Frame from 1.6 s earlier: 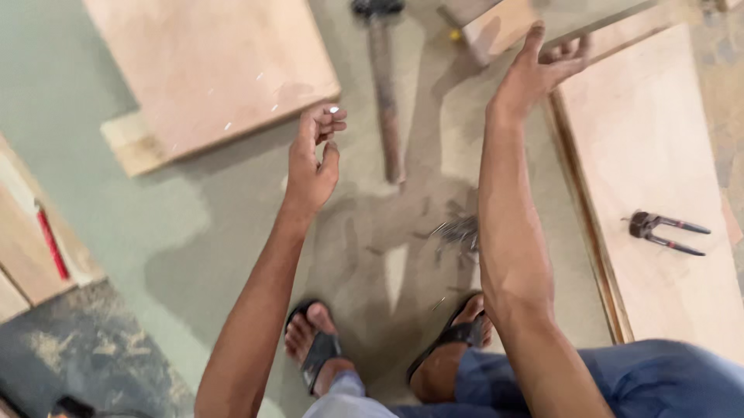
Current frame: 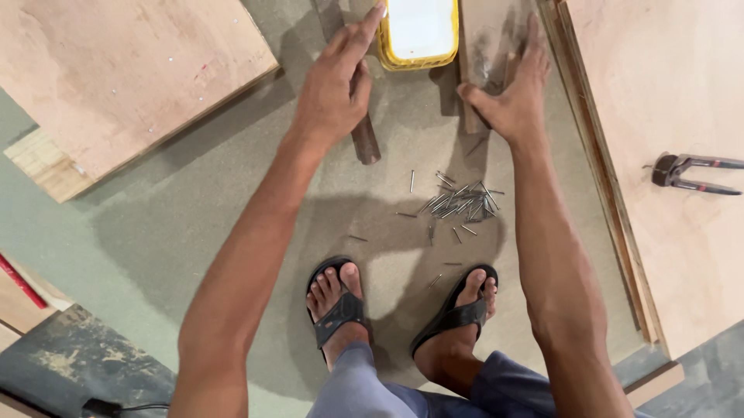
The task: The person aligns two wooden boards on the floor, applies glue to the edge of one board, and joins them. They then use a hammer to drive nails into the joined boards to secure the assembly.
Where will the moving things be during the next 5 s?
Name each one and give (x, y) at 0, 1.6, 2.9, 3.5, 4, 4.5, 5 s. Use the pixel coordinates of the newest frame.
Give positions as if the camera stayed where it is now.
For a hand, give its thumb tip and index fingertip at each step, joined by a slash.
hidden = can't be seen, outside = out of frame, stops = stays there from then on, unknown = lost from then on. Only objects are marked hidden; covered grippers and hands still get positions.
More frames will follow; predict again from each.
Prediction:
small grey-brown board: (494, 58) (511, 15) stops
yellow glue tub: (418, 29) (428, 1) outside stops
left hand: (359, 70)/(374, 11) (254, 52)/(243, 10) (242, 34)/outside (240, 33)/outside (242, 32)/outside (243, 31)/outside (245, 39)/(225, 12)
right hand: (462, 87)/(536, 12) (403, 10)/outside (320, 60)/(292, 45) (460, 24)/outside (434, 14)/outside (419, 17)/outside (332, 80)/(310, 35)

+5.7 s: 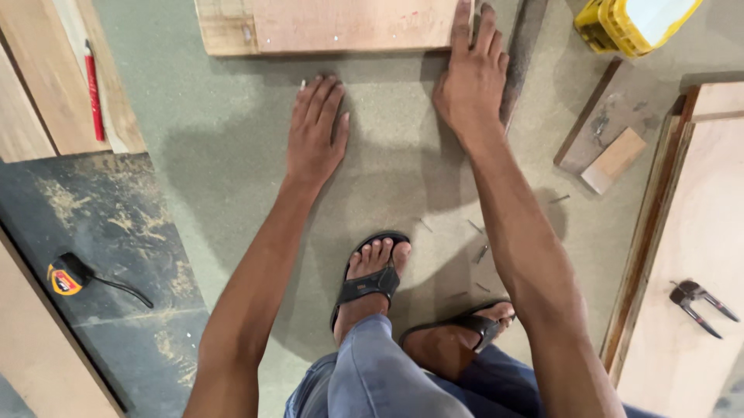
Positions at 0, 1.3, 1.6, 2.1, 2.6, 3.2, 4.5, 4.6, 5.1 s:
left hand: (343, 116)/(338, 90) (302, 115)/(294, 86) (304, 115)/(296, 87) (306, 116)/(297, 87) (304, 117)/(295, 88) (294, 116)/(279, 110) (253, 121)/(240, 108) (250, 121)/(241, 108) (250, 125)/(246, 109)
right hand: (458, 70)/(468, 7) (424, 54)/outside (453, 45)/outside (465, 59)/outside (467, 44)/outside (406, 64)/(407, 53) (242, 49)/outside (249, 72)/(262, 15) (291, 97)/(319, 56)

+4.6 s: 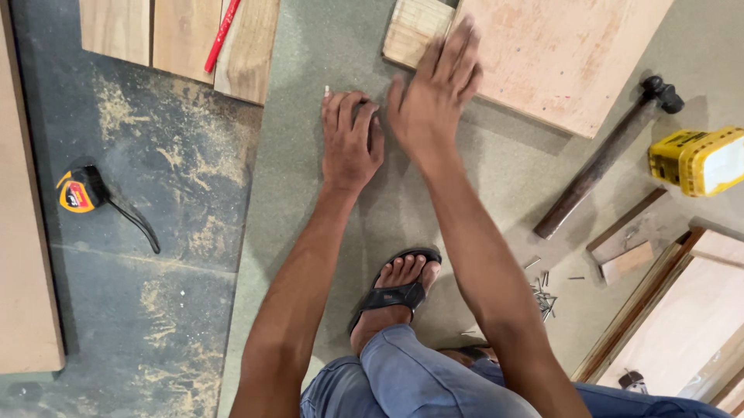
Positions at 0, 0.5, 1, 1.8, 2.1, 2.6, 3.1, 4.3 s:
large plywood panel: (558, 52) (558, 52) (558, 52) (558, 52) (558, 52) (558, 52) outside outside
small grey-brown board: (637, 226) (637, 226) (637, 226) (637, 226) (646, 226) outside outside outside
left hand: (374, 122)/(373, 107) (372, 125)/(378, 110) (378, 130)/(383, 110) (402, 136)/(398, 135) (463, 171)/(455, 172) (506, 187)/(514, 173) (496, 0)/outside outside
right hand: (398, 80)/(441, 41) (431, 122)/(459, 94) (407, 117)/(403, 109) (587, 204)/(575, 198) (607, 223)/(667, 245) (675, 192)/outside (619, 69)/(675, 52) outside

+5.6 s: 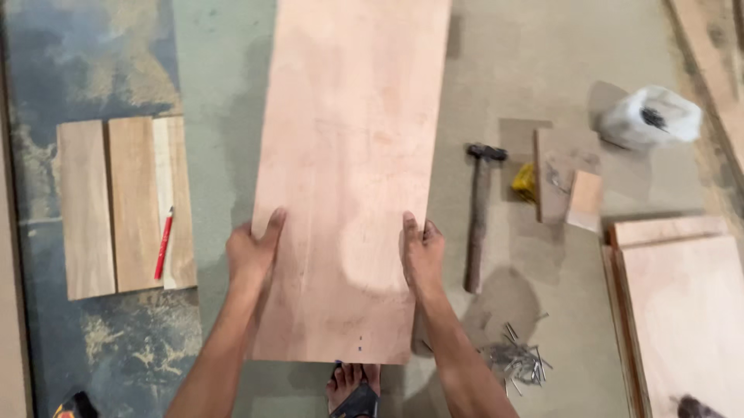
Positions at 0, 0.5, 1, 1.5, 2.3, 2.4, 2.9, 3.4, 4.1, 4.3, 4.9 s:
large plywood panel: (352, 163) (331, 159) (335, 189) (328, 205) (316, 142) (315, 141) (305, 165) (317, 188) (317, 205) (312, 209) (314, 218)
pale wooden support block: hidden hidden hidden hidden hidden hidden hidden (398, 217) (395, 200) stops
left hand: (284, 208)/(269, 222) (267, 177)/(251, 192) (275, 227)/(280, 231) (259, 301)/(263, 306) (224, 141)/(243, 143) (229, 135)/(247, 139) (208, 142)/(223, 140) (239, 169)/(252, 173) (279, 247)/(247, 204) (275, 247)/(246, 210) (270, 247)/(250, 220)
right hand: (407, 213)/(405, 228) (385, 199)/(393, 196) (420, 187)/(418, 193) (399, 263)/(406, 268) (382, 121)/(384, 97) (381, 133)/(385, 113) (361, 177)/(367, 156) (334, 243)/(345, 223) (381, 238)/(380, 210) (383, 235)/(380, 211) (387, 236)/(386, 216)

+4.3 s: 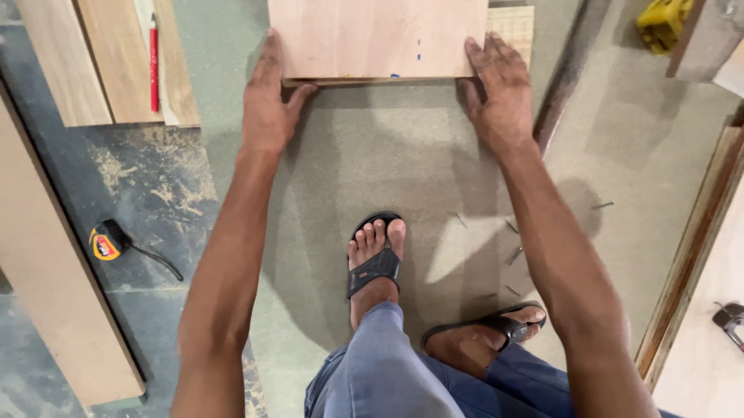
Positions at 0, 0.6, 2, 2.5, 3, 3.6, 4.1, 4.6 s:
large plywood panel: (378, 37) (381, 53) outside (379, 7) (380, 4) (379, 19) (379, 30) (376, 34)
left hand: (315, 87)/(271, 25) (308, 85)/(279, 41) (309, 74)/(282, 29) (303, 71)/(285, 23) (312, 74)/(292, 27) (291, 24)/(282, 20) (289, 15)/(279, 18) (284, 82)/(278, 40)
right hand: (464, 82)/(470, 43) (468, 84)/(477, 52) (467, 74)/(475, 44) (459, 76)/(473, 52) (462, 76)/(471, 54) (459, 75)/(471, 57) (456, 77)/(468, 64) (457, 82)/(467, 63)

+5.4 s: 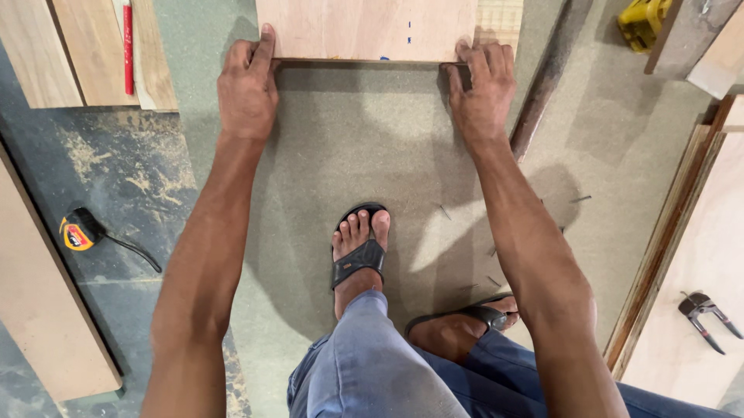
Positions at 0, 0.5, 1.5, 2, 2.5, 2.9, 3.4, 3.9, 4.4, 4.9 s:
large plywood panel: (367, 29) (366, 30) (367, 33) (374, 32) (375, 31) (371, 36) (371, 13) outside outside (356, 3)
red pencil: (128, 48) (128, 48) (128, 48) (128, 48) (128, 48) (128, 48) (124, 61) (142, 37) outside (456, 34)

